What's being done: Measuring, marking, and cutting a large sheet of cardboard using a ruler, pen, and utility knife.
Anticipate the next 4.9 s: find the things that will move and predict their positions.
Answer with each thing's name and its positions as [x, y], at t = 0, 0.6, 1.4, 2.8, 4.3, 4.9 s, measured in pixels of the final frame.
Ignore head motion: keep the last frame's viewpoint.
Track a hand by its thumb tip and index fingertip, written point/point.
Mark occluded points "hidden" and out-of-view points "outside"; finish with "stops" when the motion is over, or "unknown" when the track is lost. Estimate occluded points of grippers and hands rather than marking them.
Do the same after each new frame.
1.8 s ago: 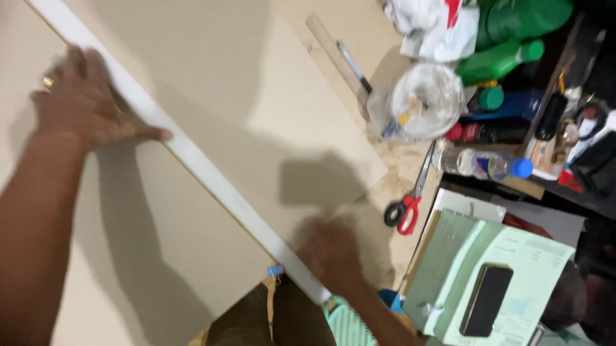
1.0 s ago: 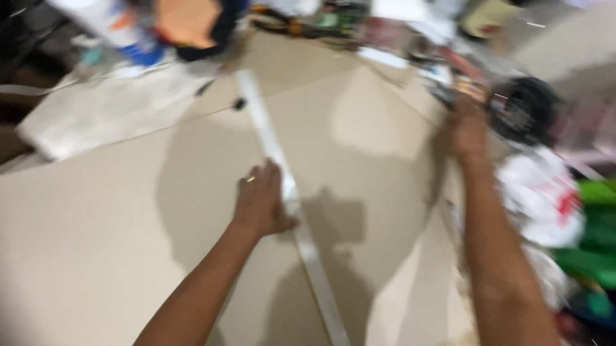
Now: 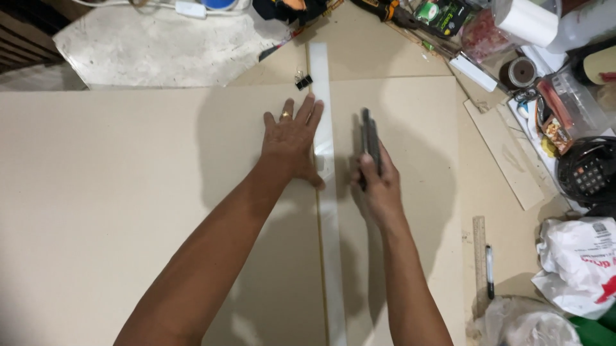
black utility knife: [371, 142] [346, 107] [337, 108] [344, 228] outside outside
right hand: [363, 157]/[368, 137] [343, 122]/[356, 102] [338, 128]/[347, 110] [347, 256]/[351, 229] outside outside

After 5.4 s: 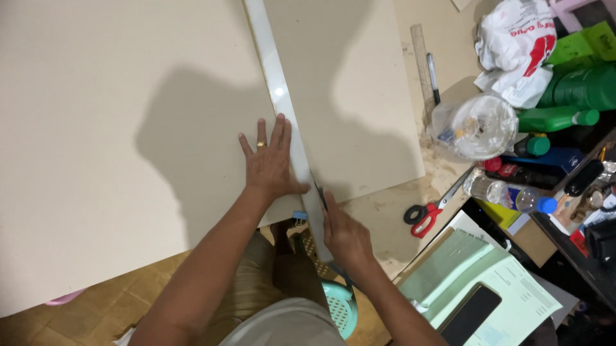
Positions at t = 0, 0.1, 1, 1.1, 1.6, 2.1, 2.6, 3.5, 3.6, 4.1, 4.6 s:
black utility knife: [322, 200] [327, 218] [360, 246] [366, 248] [389, 239] [390, 239] [386, 239] [356, 235] [358, 236] [387, 235] [376, 241]
left hand: [306, 190]/[288, 124] [310, 192]/[287, 123] [309, 189]/[284, 122] [311, 188]/[285, 122] [309, 189]/[284, 122] [308, 191]/[284, 123] [310, 193]/[286, 124] [305, 199]/[287, 126] [305, 198]/[287, 126] [306, 195]/[286, 124] [309, 195]/[316, 169]
right hand: [328, 215]/[328, 190] [328, 235]/[330, 208] [358, 266]/[365, 243] [362, 263]/[370, 244] [384, 247]/[376, 248] [384, 245]/[375, 249] [381, 247]/[389, 240] [352, 244]/[361, 235] [347, 246]/[358, 235] [378, 242]/[379, 234] [371, 244]/[377, 235]

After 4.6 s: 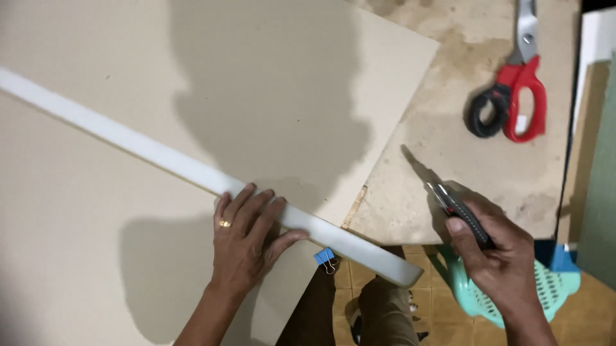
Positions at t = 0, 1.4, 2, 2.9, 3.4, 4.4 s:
black utility knife: [458, 210] [383, 247] [370, 255] [381, 252] [355, 244] [364, 216]
left hand: [307, 233]/[280, 202] [303, 238]/[281, 204] [302, 237]/[281, 204] [303, 237]/[280, 204] [302, 236]/[279, 204] [267, 226]/[200, 180]
right hand: [452, 223]/[452, 200] [386, 261]/[384, 235] [387, 277]/[380, 245] [382, 263]/[378, 237] [359, 256]/[356, 232] [373, 243]/[372, 202]

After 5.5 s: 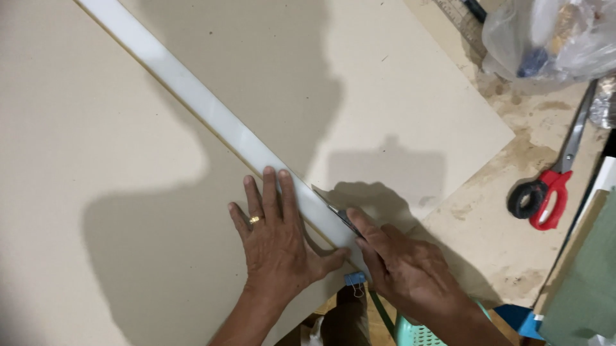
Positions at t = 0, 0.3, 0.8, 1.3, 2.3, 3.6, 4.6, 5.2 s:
black utility knife: [344, 217] [369, 243] [395, 269] [410, 285] [347, 210] [386, 256] [426, 290] [329, 195]
right hand: [362, 248]/[353, 208] [388, 280]/[378, 233] [412, 303]/[403, 263] [436, 321]/[420, 282] [355, 230]/[352, 200] [405, 282]/[388, 242] [438, 310]/[428, 274] [347, 225]/[340, 190]

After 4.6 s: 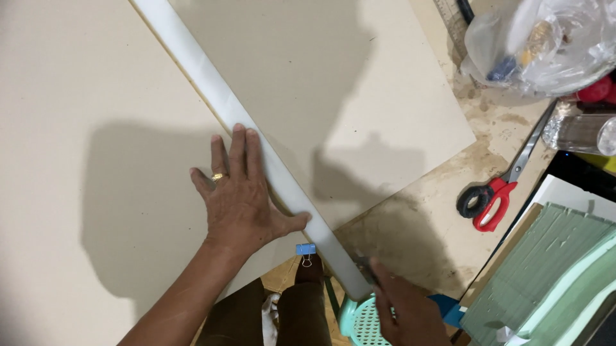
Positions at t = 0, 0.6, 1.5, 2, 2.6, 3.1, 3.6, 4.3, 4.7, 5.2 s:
black utility knife: [369, 273] [292, 165] [286, 172] [352, 255] [355, 263] [356, 262] [380, 259] [320, 199] [290, 170] [282, 169]
left hand: [310, 222]/[249, 134] [304, 225]/[248, 134] [309, 214]/[249, 135] [310, 227]/[249, 133] [308, 222]/[248, 133] [306, 224]/[248, 135] [306, 224]/[248, 134] [309, 223]/[245, 131] [304, 204]/[233, 136] [295, 211]/[243, 136]
right hand: [376, 292]/[373, 259] [304, 197]/[303, 162] [299, 196]/[291, 160] [359, 283]/[355, 244] [371, 294]/[360, 258] [364, 284]/[362, 253] [380, 280]/[385, 251] [325, 224]/[328, 191] [299, 196]/[297, 162] [293, 196]/[286, 158]

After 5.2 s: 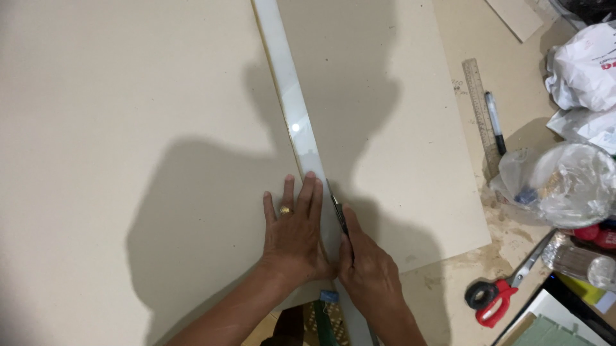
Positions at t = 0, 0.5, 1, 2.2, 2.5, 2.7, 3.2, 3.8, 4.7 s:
black utility knife: [341, 217] [350, 250] [370, 319] [450, 274] [440, 269] [451, 292] [411, 236] outside outside
left hand: [340, 256]/[316, 181] [336, 275]/[316, 182] [337, 274]/[317, 181] [340, 273]/[316, 179] [341, 273]/[317, 181] [339, 274]/[319, 183] [295, 133]/[292, 100] [262, 12]/outside [264, 19]/outside
right hand: [343, 243]/[347, 210] [353, 279]/[356, 242] [370, 344]/[376, 306] [431, 281]/[434, 276] [424, 276]/[430, 284] [437, 296]/[433, 295] [397, 235]/[409, 209] outside outside

